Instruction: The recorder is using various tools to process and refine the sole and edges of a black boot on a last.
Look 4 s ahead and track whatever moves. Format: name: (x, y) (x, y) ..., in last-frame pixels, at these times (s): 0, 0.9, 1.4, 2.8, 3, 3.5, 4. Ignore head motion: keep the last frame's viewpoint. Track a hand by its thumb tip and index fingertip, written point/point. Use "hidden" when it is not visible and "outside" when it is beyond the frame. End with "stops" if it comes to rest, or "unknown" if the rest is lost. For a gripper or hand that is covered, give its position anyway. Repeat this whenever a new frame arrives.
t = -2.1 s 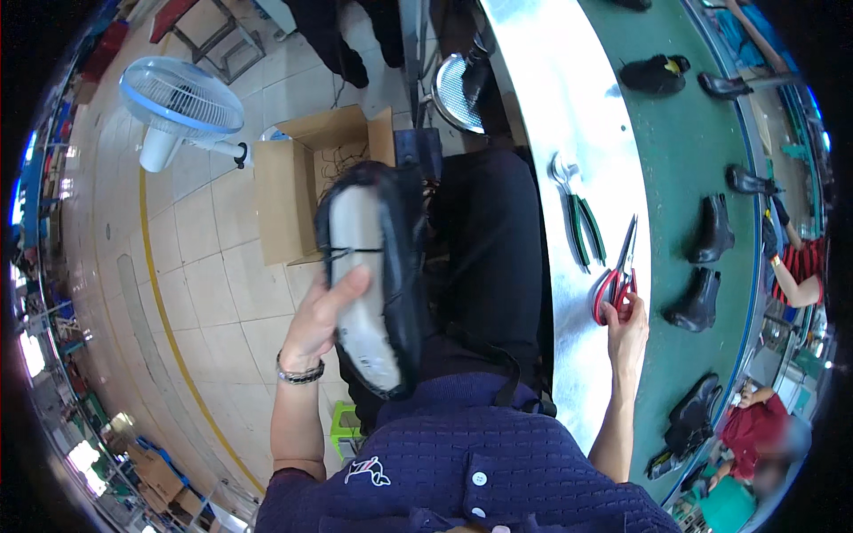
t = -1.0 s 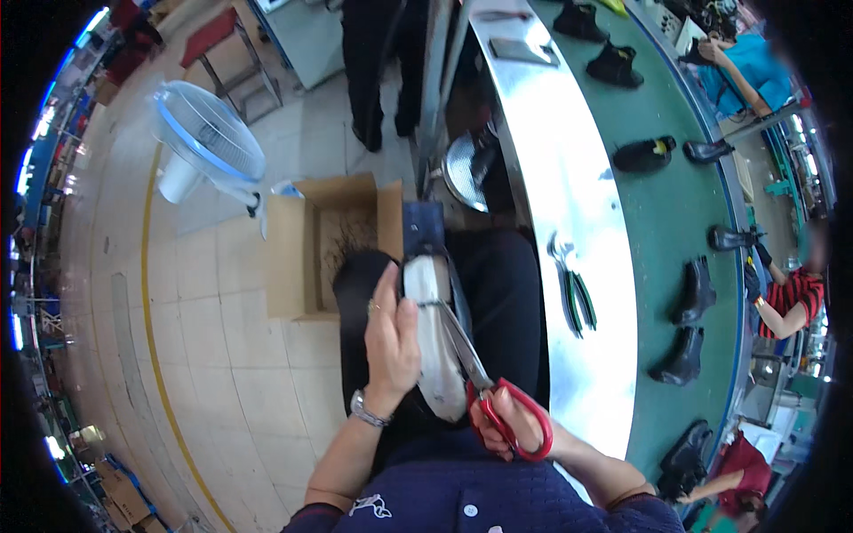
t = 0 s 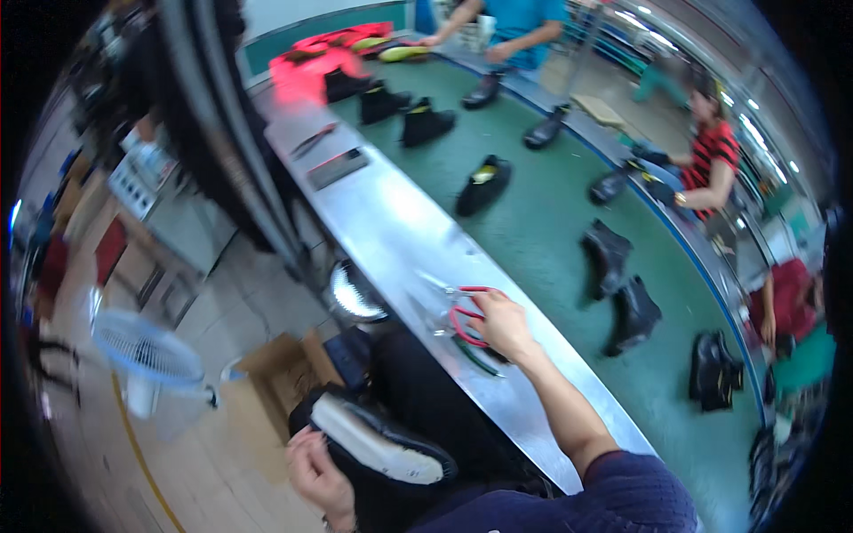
black boot on a last: (380, 440) (362, 435) (410, 400) (386, 358) (389, 359) (395, 367) (385, 366)
red-handled scissors: (460, 304) (464, 282) stops
green-handled lasting pliers: (467, 346) (467, 346) (467, 346) (443, 359) (439, 354) (426, 367) (439, 349)
left hand: (313, 441)/(320, 439) (290, 405)/(260, 379) (418, 400)/(408, 368) (390, 340)/(375, 321) (408, 388)/(376, 323) (407, 389)/(385, 343) (413, 377)/(396, 344)
right hand: (473, 323)/(479, 299) (563, 514)/(505, 507) (509, 392)/(492, 385) (426, 367)/(413, 344) (438, 368)/(413, 325) (440, 388)/(427, 349) (472, 358)/(433, 322)

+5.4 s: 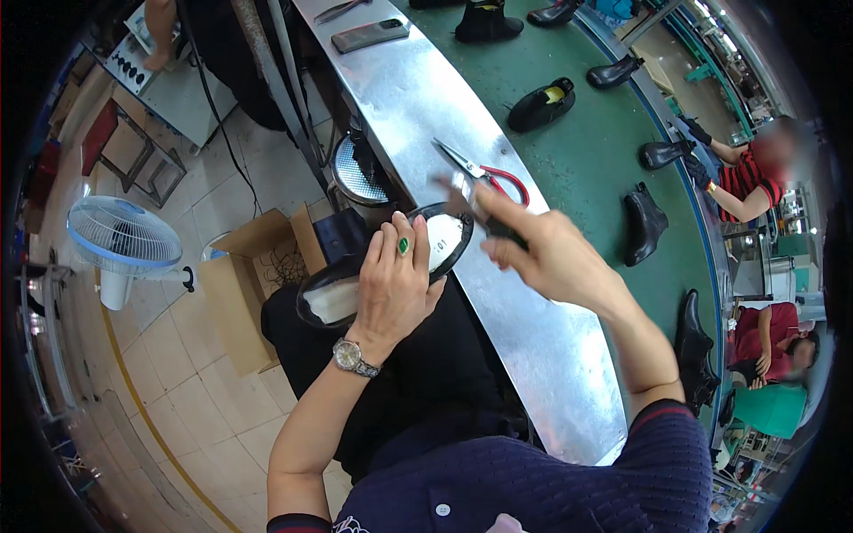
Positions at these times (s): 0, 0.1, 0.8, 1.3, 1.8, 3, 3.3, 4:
black boot on a last: (384, 266) (388, 264) (380, 269) (377, 274) (391, 262) (374, 258) (366, 262) (362, 301)
green-handled lasting pliers: (488, 216) (493, 184) (455, 225) (453, 221) (445, 298) (393, 236) (384, 241) (438, 247)
left hand: (434, 277)/(422, 218) (438, 278)/(422, 225) (443, 273)/(416, 236) (443, 276)/(415, 241) (379, 270)/(367, 235) (378, 290)/(360, 257) (344, 299)/(326, 260) (355, 333)/(288, 265)
right hand: (490, 251)/(477, 200) (470, 227)/(475, 162) (463, 240)/(469, 181) (457, 255)/(449, 192) (436, 315)/(421, 280) (404, 276)/(381, 212) (388, 287)/(360, 223) (432, 267)/(419, 223)

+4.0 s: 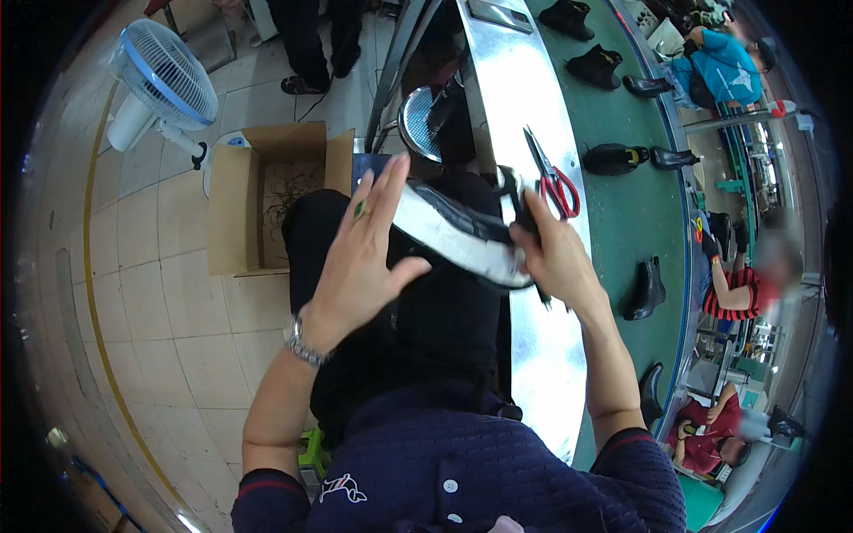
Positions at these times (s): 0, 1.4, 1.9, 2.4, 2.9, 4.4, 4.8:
black boot on a last: (456, 235) (409, 262) (408, 268) (411, 271) (437, 240) hidden hidden
green-handled lasting pliers: (524, 220) (433, 307) (372, 206) (410, 217) (445, 193) hidden hidden
left hand: (421, 265)/(402, 164) (386, 251)/(393, 225) (405, 253)/(393, 217) (403, 255)/(390, 222) (442, 249)/(421, 187) (395, 220)/(437, 225) (396, 234)/(427, 239)
right hand: (518, 233)/(522, 192) (460, 330)/(413, 284) (430, 227)/(370, 179) (442, 250)/(389, 199) (466, 220)/(437, 182) (478, 256)/(422, 245) (475, 214)/(438, 205)

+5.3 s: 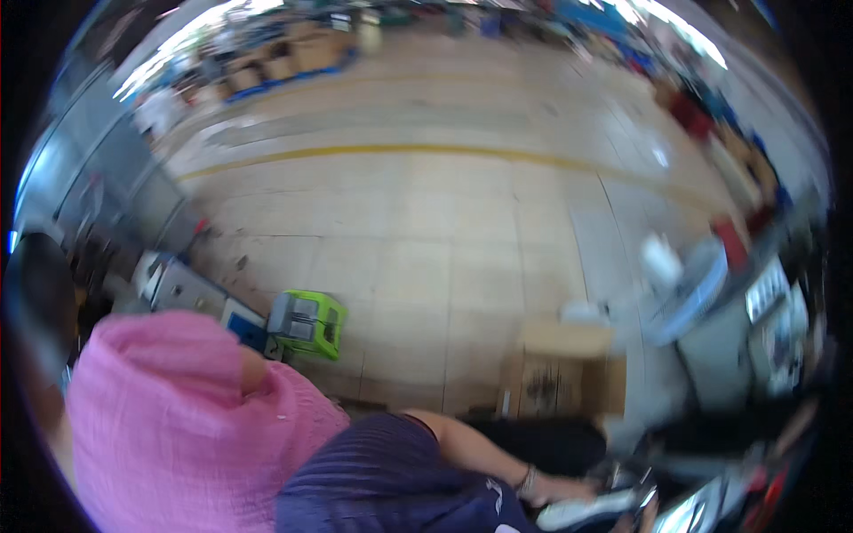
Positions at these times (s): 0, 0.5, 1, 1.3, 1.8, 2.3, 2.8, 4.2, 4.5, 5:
black boot on a last: (593, 506) (565, 494) (560, 496) (569, 496) (566, 497) (569, 495) (562, 487) outside outside outside
green-handled lasting pliers: hidden (603, 486) (610, 486) (603, 490) (579, 492) (577, 485) (603, 486) outside stops
left hand: (592, 497)/(600, 494) (575, 491)/(587, 472) (575, 474)/(580, 474) (573, 491)/(591, 467) (549, 512)/(586, 472) (542, 516)/(584, 471) (540, 511)/(578, 468) outside unknown
right hand: (617, 518)/(638, 503) (585, 511)/(614, 478) (581, 508)/(621, 475) (582, 511)/(622, 474) (560, 525)/(590, 482) (553, 521)/(578, 485) (575, 518)/(609, 481) outside outside outside

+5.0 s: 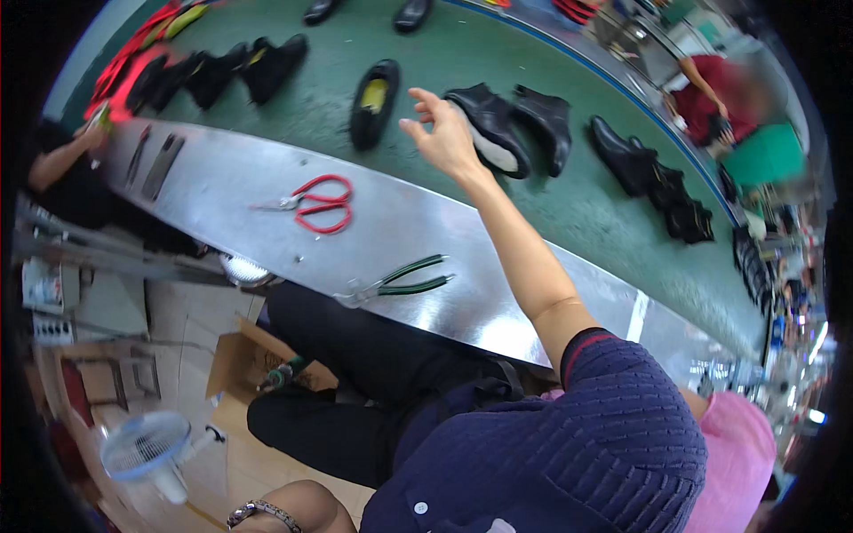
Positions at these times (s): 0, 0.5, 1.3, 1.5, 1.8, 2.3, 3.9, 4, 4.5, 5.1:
black boot on a last: (375, 103) (376, 112) (299, 420) (305, 442) (308, 418) (298, 414) (309, 409) (309, 411) (309, 416) (302, 416)
green-handled lasting pliers: (393, 282) (393, 282) (382, 274) (403, 264) (381, 283) (300, 364) (227, 387) (246, 381) (282, 326) (374, 281)
right hand: (401, 127)/(412, 93) (375, 71)/(393, 81) (375, 294)/(353, 263) (412, 288)/(395, 258) (370, 319)/(372, 310) (278, 399)/(266, 367) (256, 391)/(198, 384) (273, 380)/(216, 373) (313, 344)/(268, 315) (335, 221)/(325, 193)

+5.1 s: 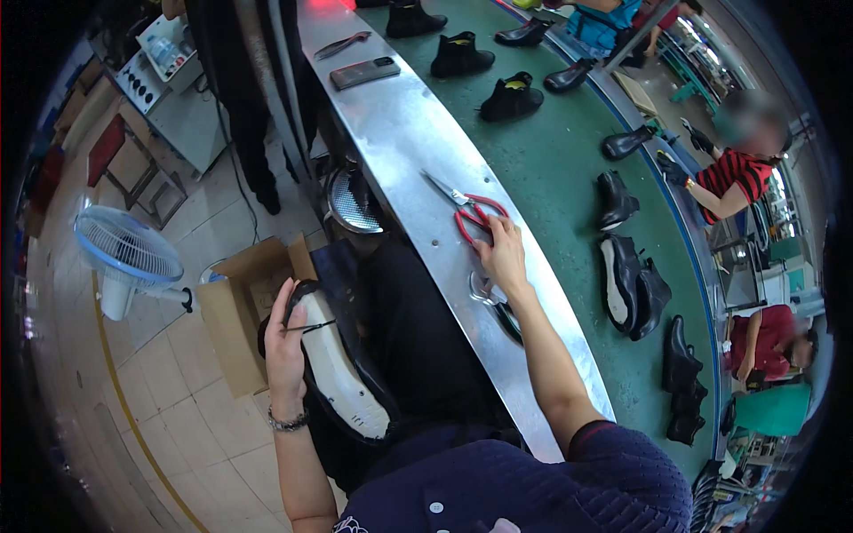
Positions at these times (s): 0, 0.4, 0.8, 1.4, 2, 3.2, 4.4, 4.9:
black boot on a last: (340, 362) (344, 364) (347, 358) (342, 357) (333, 369) (366, 264) (353, 277) (349, 278)
red-handled scissors: (472, 211) (465, 232) (381, 399) (391, 392) (470, 226) (445, 209) stops
green-handled lasting pliers: (496, 304) (496, 304) (496, 304) (496, 304) (496, 304) (472, 316) (440, 257) (410, 268)
left hand: (299, 306)/(294, 281) (315, 331)/(305, 315) (306, 327)/(306, 326) (302, 330)/(301, 325) (128, 348)/(122, 330) (369, 238)/(364, 225) (390, 302)/(350, 224) (379, 302)/(357, 244)
right hand: (479, 245)/(489, 220) (473, 246)/(476, 231) (440, 398)/(407, 414) (399, 404)/(429, 411) (466, 247)/(479, 230) (462, 319)/(450, 292) (430, 277)/(400, 247) (417, 302)/(409, 251)

